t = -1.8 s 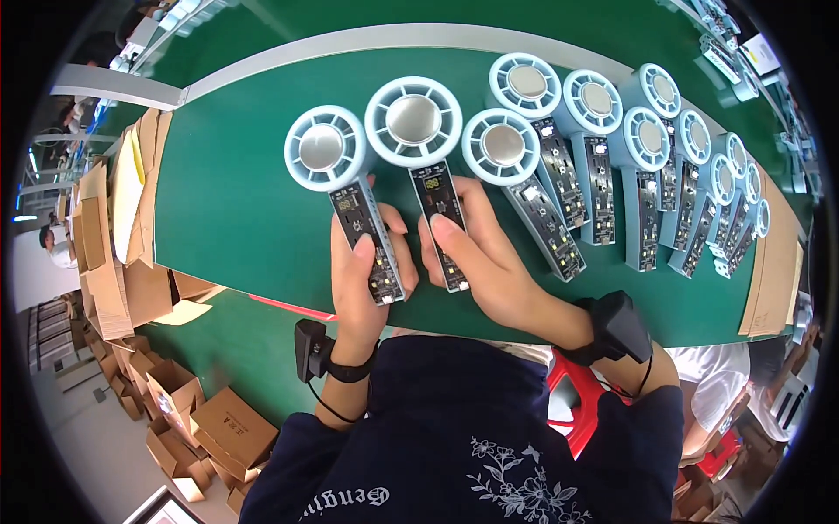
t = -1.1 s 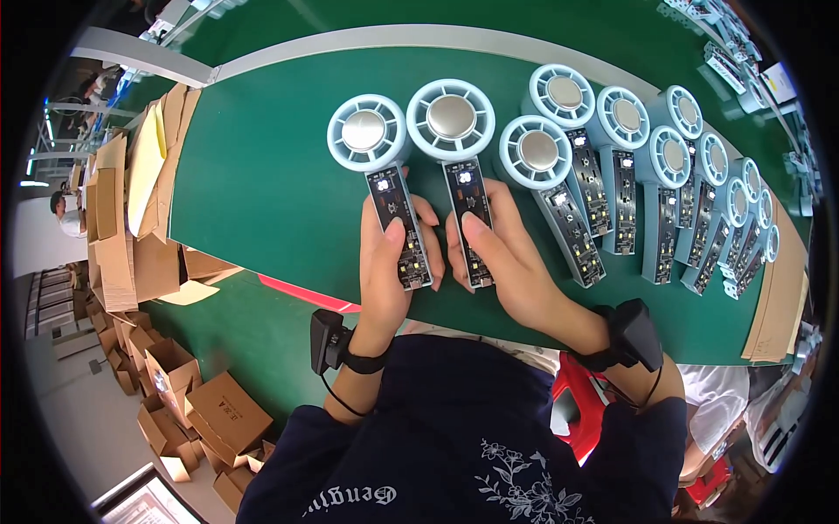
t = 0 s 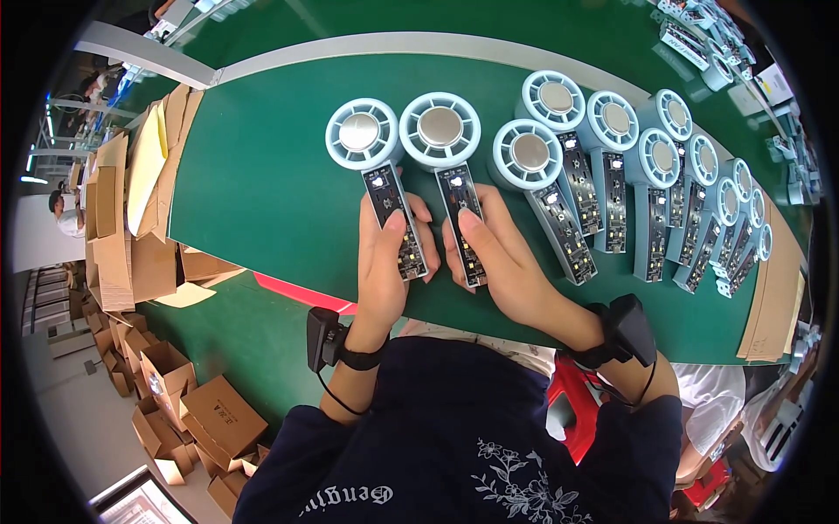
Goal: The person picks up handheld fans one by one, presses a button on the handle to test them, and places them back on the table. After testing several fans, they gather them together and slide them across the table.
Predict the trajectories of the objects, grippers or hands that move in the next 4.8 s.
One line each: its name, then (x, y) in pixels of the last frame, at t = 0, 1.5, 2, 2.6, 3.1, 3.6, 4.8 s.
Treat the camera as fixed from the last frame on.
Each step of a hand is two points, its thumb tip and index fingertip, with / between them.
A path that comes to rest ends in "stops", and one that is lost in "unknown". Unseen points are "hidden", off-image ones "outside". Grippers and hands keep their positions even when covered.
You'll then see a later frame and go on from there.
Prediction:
light blue handheld fan: (378, 179) (376, 178) (377, 184) (378, 192) (406, 209) (445, 214) (495, 174)
light blue handheld fan: (454, 179) (448, 182) (454, 187) (459, 196) (603, 332) (708, 347) (770, 274)
left hand: (389, 211)/(398, 170) (379, 207)/(396, 170) (379, 208)/(399, 175) (383, 202)/(407, 177) (399, 214)/(426, 190) (428, 217)/(450, 195) (484, 189)/(473, 210)
right hand: (464, 217)/(445, 203) (462, 216)/(444, 208) (466, 211)/(450, 213) (467, 209)/(453, 218) (581, 332)/(594, 299) (685, 344)/(707, 324) (776, 248)/(773, 259)

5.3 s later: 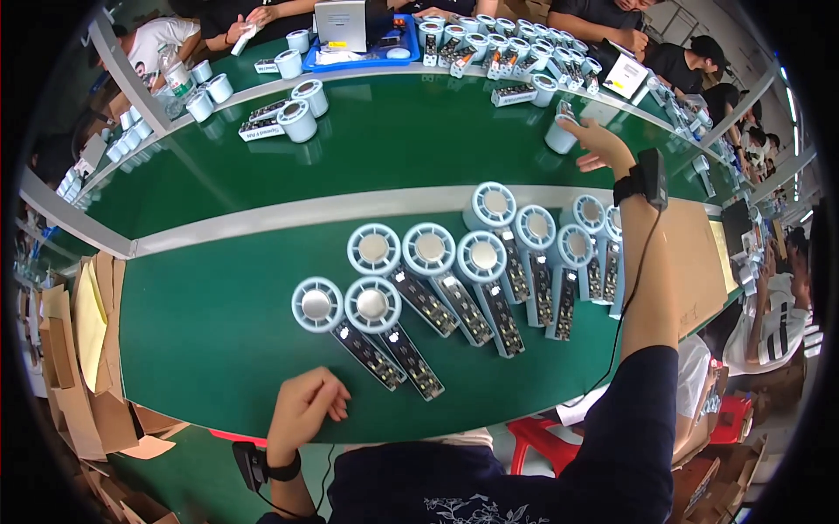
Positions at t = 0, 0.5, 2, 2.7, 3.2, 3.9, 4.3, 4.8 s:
light blue handheld fan: (562, 130) (503, 105) (249, 337) (247, 328) (255, 327) (269, 346) stops
light blue handheld fan: (527, 92) hidden hidden (431, 55) (333, 299) (312, 332) (311, 341) (313, 341)
left hand: (328, 378)/(339, 392) (321, 371)/(339, 381) (270, 354)/(295, 333) (272, 338)/(286, 316) (258, 347)/(272, 325) (275, 375)/(288, 345) stops
right hand: (563, 121)/(580, 128) (563, 90)/(549, 104) (458, 85)/(455, 70) (431, 60)/(421, 79) (352, 335)/(321, 325) (323, 370)/(306, 337) (320, 379)/(304, 339) (322, 378)/(305, 337)

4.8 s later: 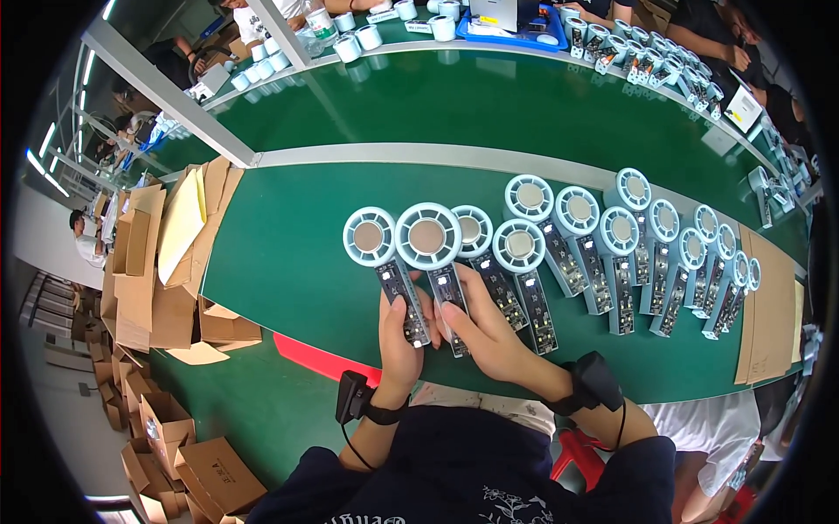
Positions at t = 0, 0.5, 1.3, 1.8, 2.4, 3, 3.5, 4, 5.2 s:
light blue handheld fan: (388, 272) (389, 271) (390, 273) (390, 275) (382, 279) (385, 280) (386, 280) (386, 281) (436, 264)
light blue handheld fan: (440, 275) (442, 276) (434, 279) (440, 277) (430, 294) (441, 293) (441, 293) (442, 292) (772, 316)
right hand: (447, 309)/(438, 267) (445, 310)/(440, 267) (444, 311)/(434, 272) (447, 310)/(437, 273) (441, 313)/(433, 292) (446, 310)/(435, 291) (447, 311)/(435, 291) (445, 313)/(438, 299) (748, 295)/(748, 293)

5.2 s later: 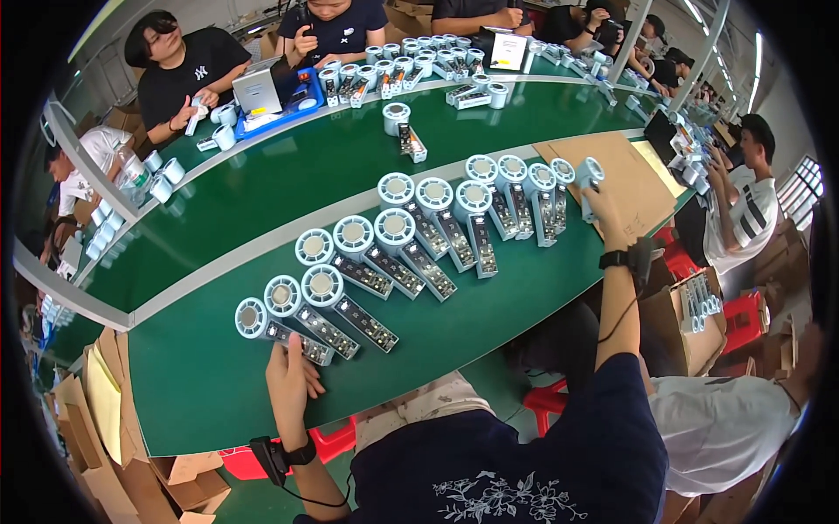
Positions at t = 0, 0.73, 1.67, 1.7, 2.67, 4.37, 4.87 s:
light blue handheld fan: (278, 333) (317, 308) stops
light blue handheld fan: (590, 186) (601, 158) stops
light blue handheld fan: (402, 130) (362, 137) (237, 239) (244, 238) (291, 251) hidden hidden
left hand: (294, 336)/(303, 351) (287, 346)/(299, 356) (297, 345)/(307, 353) (298, 346)/(307, 354) (147, 452)/(86, 376) unknown
right hand: (582, 188)/(583, 186) (377, 144)/(399, 154) (305, 227)/(277, 244) (309, 231)/(280, 248) (326, 258)/(297, 271) unknown

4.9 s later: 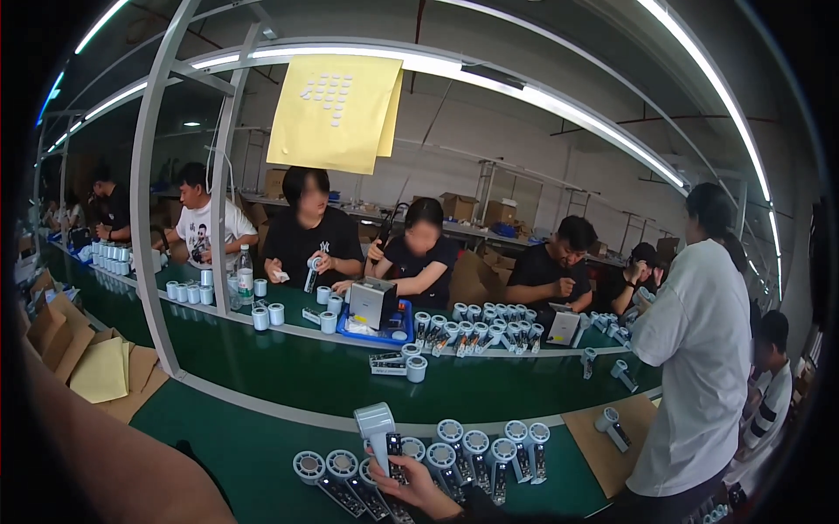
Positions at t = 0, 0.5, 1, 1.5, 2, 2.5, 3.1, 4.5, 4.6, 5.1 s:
light blue handheld fan: hidden (389, 435) (386, 408) (389, 442) (393, 430) (395, 430) (388, 433) stops
left hand: outside/(111, 484) (342, 510)/(301, 480) outside unknown

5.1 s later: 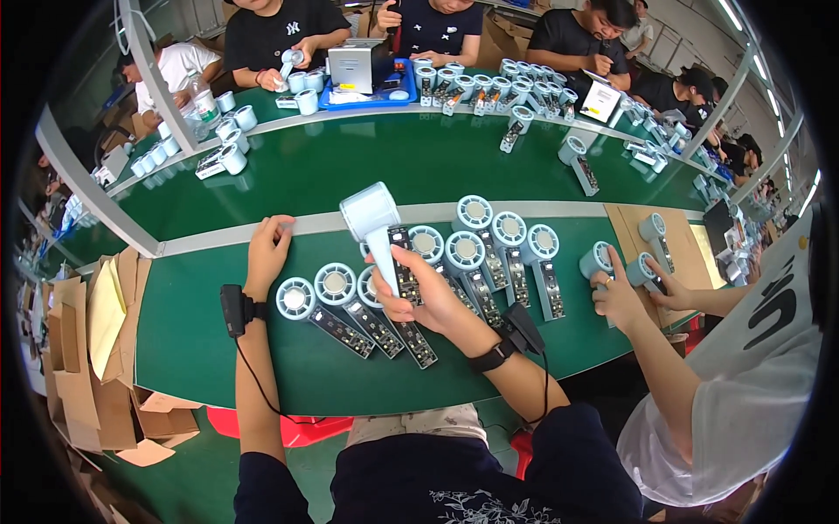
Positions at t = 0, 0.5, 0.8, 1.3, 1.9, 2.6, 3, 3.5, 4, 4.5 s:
light blue handheld fan: (357, 309) (357, 309) (357, 309) (357, 309) (357, 309) (357, 309) (357, 309) (357, 309) (359, 305) (387, 294)
light blue handheld fan: (396, 317) (396, 317) (396, 317) (396, 317) (396, 317) (396, 317) (396, 317) (396, 317) (396, 322) (426, 315)
light blue handheld fan: (404, 271) (404, 271) (404, 271) (404, 271) (404, 271) (404, 271) (404, 271) (404, 271) (402, 262) (444, 279)
light blue handheld fan: (440, 271) (440, 271) (440, 271) (440, 271) (440, 271) (440, 271) (440, 271) (440, 271) (441, 270) (479, 295)
light blue handheld fan: (476, 278) (476, 278) (476, 278) (476, 278) (476, 278) (476, 278) (476, 278) (476, 278) (476, 281) (513, 318)
light blue handheld fan: (484, 237) (484, 237) (484, 237) (484, 237) (484, 237) (510, 241) (553, 247) (559, 260) stops
light blue handheld fan: (514, 255) (514, 255) (514, 255) (514, 255) (508, 250) (538, 253) (580, 262) (595, 273) stops
light blue handheld fan: (547, 269) (547, 269) (547, 269) (547, 269) (540, 264) (567, 269) (605, 282) (614, 295) stops
light blue handheld fan: (320, 317) (320, 317) (321, 316) (325, 314) (323, 318) (324, 317) (321, 315) (325, 315) (329, 314) (362, 302)
light blue handheld fan: (383, 241) (411, 227) (543, 247) (586, 257) (584, 262) (590, 265) (614, 261) (619, 273) stops
left hand: (287, 231)/(289, 222) (262, 262)/(279, 249) (313, 356)/(278, 275) (337, 346)/(298, 266) (336, 345)/(300, 273) (336, 344)/(287, 261) (338, 343)/(288, 261) (339, 342)/(293, 263) (347, 348)/(303, 263) (373, 339)/(344, 249)
right hand: (397, 246)/(367, 264) (424, 246)/(405, 249) (534, 268)/(540, 253) (569, 269)/(587, 265) (489, 275)/(511, 243) (513, 273)/(528, 255) (557, 277)/(572, 265) (498, 302)/(512, 278) (434, 309)/(446, 284) (465, 327)/(481, 312)

